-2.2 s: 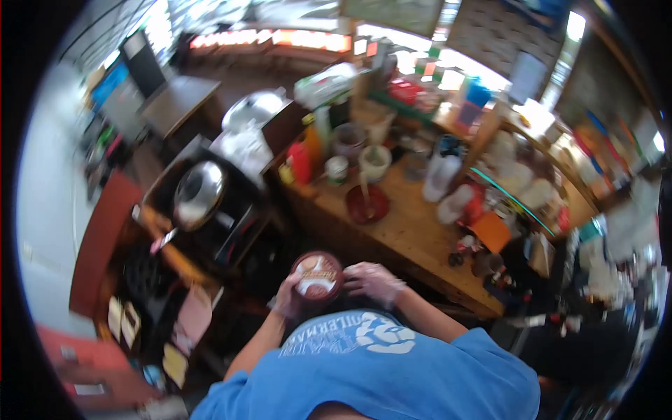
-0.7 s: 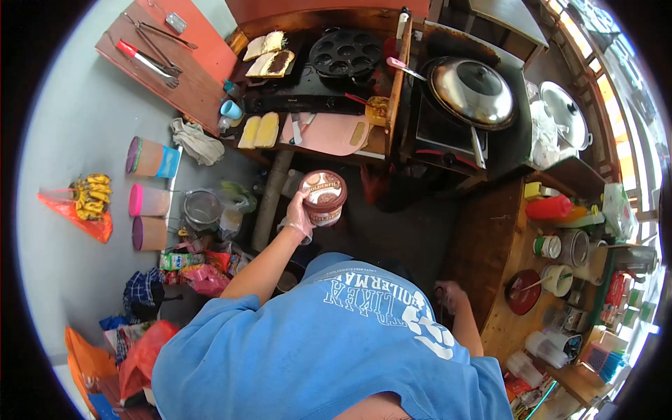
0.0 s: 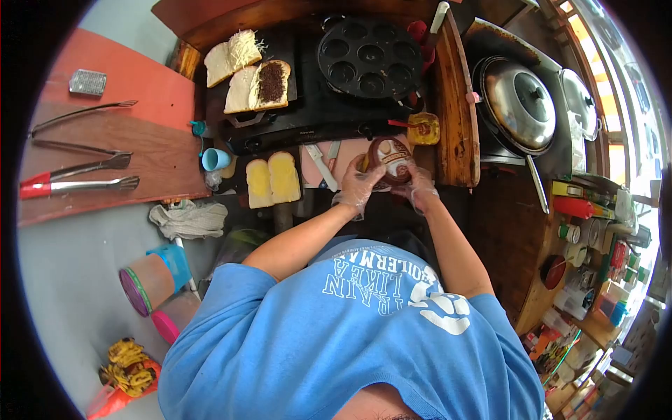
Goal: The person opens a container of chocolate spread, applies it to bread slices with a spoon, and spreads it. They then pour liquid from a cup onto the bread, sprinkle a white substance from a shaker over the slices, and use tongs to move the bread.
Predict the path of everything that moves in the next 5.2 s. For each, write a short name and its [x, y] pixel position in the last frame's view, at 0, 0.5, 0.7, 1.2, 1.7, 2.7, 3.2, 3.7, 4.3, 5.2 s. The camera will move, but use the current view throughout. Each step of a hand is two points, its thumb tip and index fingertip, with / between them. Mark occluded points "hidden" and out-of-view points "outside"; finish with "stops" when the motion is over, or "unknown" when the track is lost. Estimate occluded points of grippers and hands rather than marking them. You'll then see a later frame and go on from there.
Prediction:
chocolate spread tub: [382, 165] [385, 165] [380, 163] [379, 165] [386, 167] [370, 159] [376, 162] stops
round brown tub lid: [393, 161] [400, 161] [390, 158] [382, 158] [389, 161] [374, 154] [395, 154] [417, 165] stops
left hand: [380, 165]/[368, 153] [373, 146]/[367, 147] [367, 146]/[362, 145] [374, 166]/[368, 171] [376, 161]/[360, 155] [371, 154]/[354, 153] [367, 132]/[362, 131] [403, 123]/[396, 119] [314, 135]/[305, 148] [248, 140]/[261, 148]
right hand: [407, 158]/[399, 162] [414, 162]/[404, 162] [406, 161]/[397, 159] [398, 149]/[403, 145] [403, 154]/[404, 144] [370, 177]/[375, 127] [388, 175]/[406, 126] [430, 164]/[422, 163] [422, 189]/[419, 192] [417, 247]/[419, 248]

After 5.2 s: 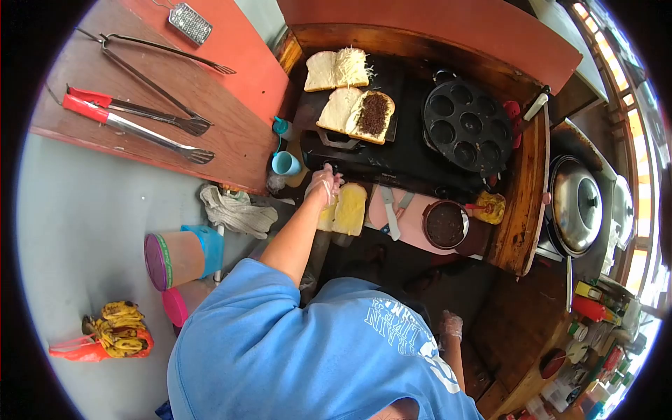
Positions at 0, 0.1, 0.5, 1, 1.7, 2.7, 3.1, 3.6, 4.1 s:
small red spatula: [476, 207] [476, 207] [476, 207] [476, 207] [476, 207] [476, 207] [487, 211] [485, 218] [412, 174]
left hand: [327, 159]/[338, 172] [327, 160]/[338, 172] [324, 159]/[339, 170] [319, 147]/[329, 161] [325, 151]/[331, 166] [420, 216]/[412, 209] [485, 218]/[482, 213] [485, 223]/[481, 217] [399, 195]/[405, 198]
right hand: [443, 311]/[444, 312] [438, 311]/[438, 313] [426, 325]/[426, 322] [405, 341]/[403, 336] [403, 335]/[400, 333] [440, 343]/[437, 343] [472, 319]/[468, 313] [480, 269]/[472, 268] [477, 192]/[471, 191]

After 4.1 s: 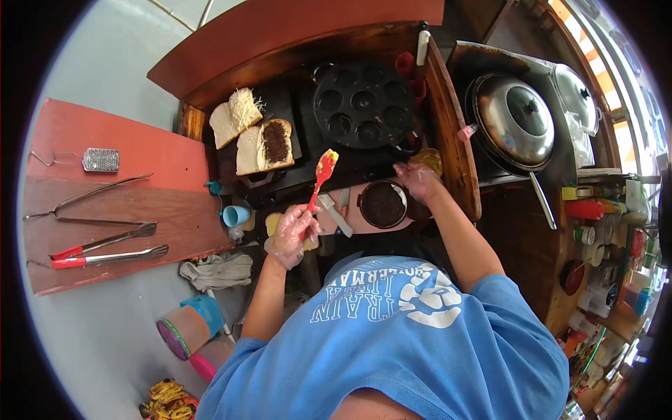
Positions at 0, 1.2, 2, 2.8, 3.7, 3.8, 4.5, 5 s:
small red spatula: [320, 181] [412, 178] [417, 180] [417, 177] [417, 170] [416, 171] [418, 183] [417, 183]
left hand: [309, 209]/[319, 207] [403, 178]/[409, 171] [412, 180]/[411, 179] [418, 175]/[412, 173] [410, 169]/[407, 168] [409, 169]/[405, 168] [405, 190]/[409, 186] [406, 188]/[411, 186]
right hand: [404, 158]/[399, 160] [441, 189]/[438, 198] [431, 189]/[431, 187] [431, 192]/[431, 192] [434, 209]/[436, 209] [434, 209]/[435, 208] [444, 189]/[448, 205] [446, 193]/[452, 209]

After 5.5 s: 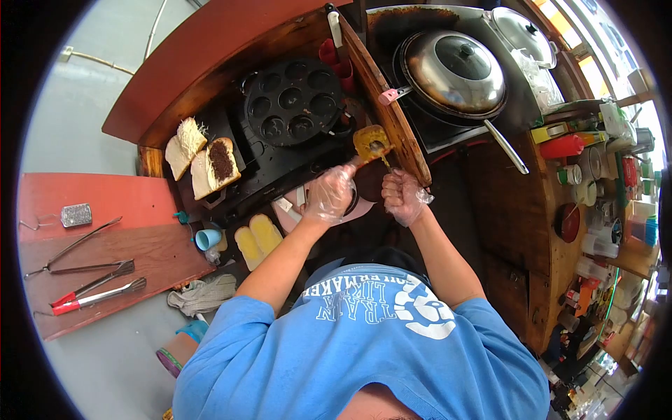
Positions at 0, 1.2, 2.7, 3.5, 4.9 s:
small red spatula: [359, 161] [357, 158] [203, 218] [188, 198] [350, 155]
metal spoon: [382, 156] [384, 160] [348, 173] [276, 181] [270, 180]
left hand: [345, 171]/[349, 170] [349, 155]/[349, 154] [202, 236]/[201, 233] [179, 217]/[181, 213] [286, 202]/[290, 199]
right hand: [394, 165]/[402, 180] [396, 174]/[402, 186] [373, 188]/[386, 200] [297, 195]/[310, 211] [293, 223]/[292, 214]

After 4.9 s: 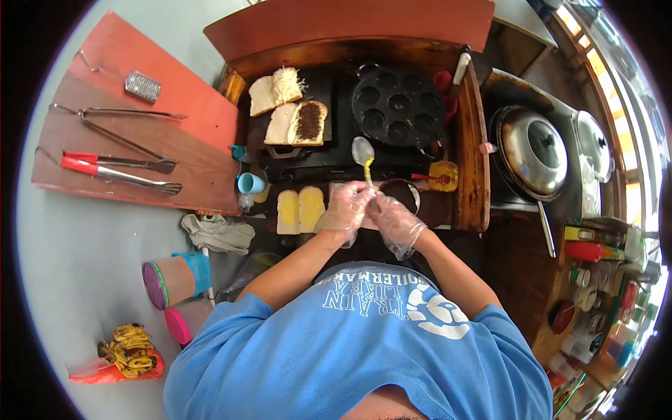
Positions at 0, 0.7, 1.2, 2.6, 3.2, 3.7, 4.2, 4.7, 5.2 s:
chocolate spread tub: [400, 196] [400, 196] [400, 196] [393, 202] [375, 199] [363, 200] [359, 200] [358, 197] [351, 199]
metal spoon: [365, 163] [268, 137] [262, 142] [387, 202] [371, 217] [360, 221] [354, 219] [352, 216] [342, 220]
left hand: [371, 188]/[372, 188] [272, 145]/[271, 147] [258, 151]/[258, 153] [372, 202]/[371, 202] [358, 225]/[362, 219] [350, 227]/[354, 223] [342, 229]/[346, 224] [336, 228]/[341, 222] [329, 228]/[334, 225]
right hand: [369, 209]/[368, 201] [388, 238]/[397, 248] [401, 223]/[405, 222] [420, 199]/[409, 196] [401, 193]/[389, 190] [388, 194]/[373, 192] [382, 192]/[368, 190] [381, 188]/[367, 187] [372, 188]/[359, 188]

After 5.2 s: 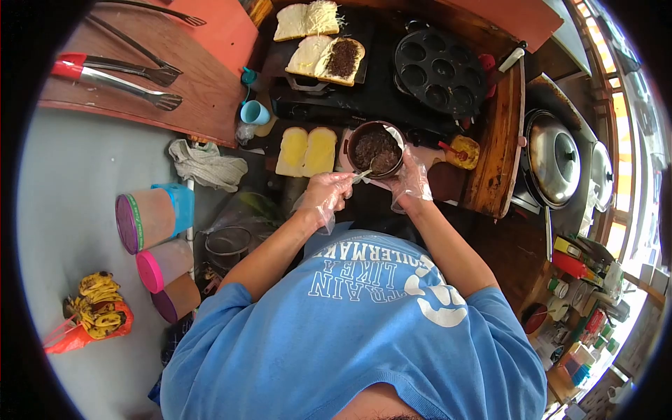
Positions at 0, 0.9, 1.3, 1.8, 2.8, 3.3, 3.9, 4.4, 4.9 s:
chocolate spread tub: [376, 150] [370, 152] [421, 170] [420, 168] stops
metal spoon: [366, 171] [305, 152] [310, 159] [312, 148] [307, 141] [306, 152] [295, 169] [287, 140] [296, 127]
left hand: [350, 177]/[355, 175] [289, 167]/[293, 162] [293, 170]/[300, 162] [292, 158]/[301, 149] [294, 145]/[296, 143] [295, 156]/[298, 155] [282, 173]/[282, 174] [279, 147]/[281, 146] [287, 133]/[287, 134]
right hand: [408, 145]/[390, 141] [399, 148]/[382, 142] [446, 172]/[432, 163] [445, 176]/[435, 164] [423, 192]/[412, 195] [333, 189]/[334, 192] [324, 177]/[322, 180] [323, 176]/[325, 181] [331, 185]/[336, 180]

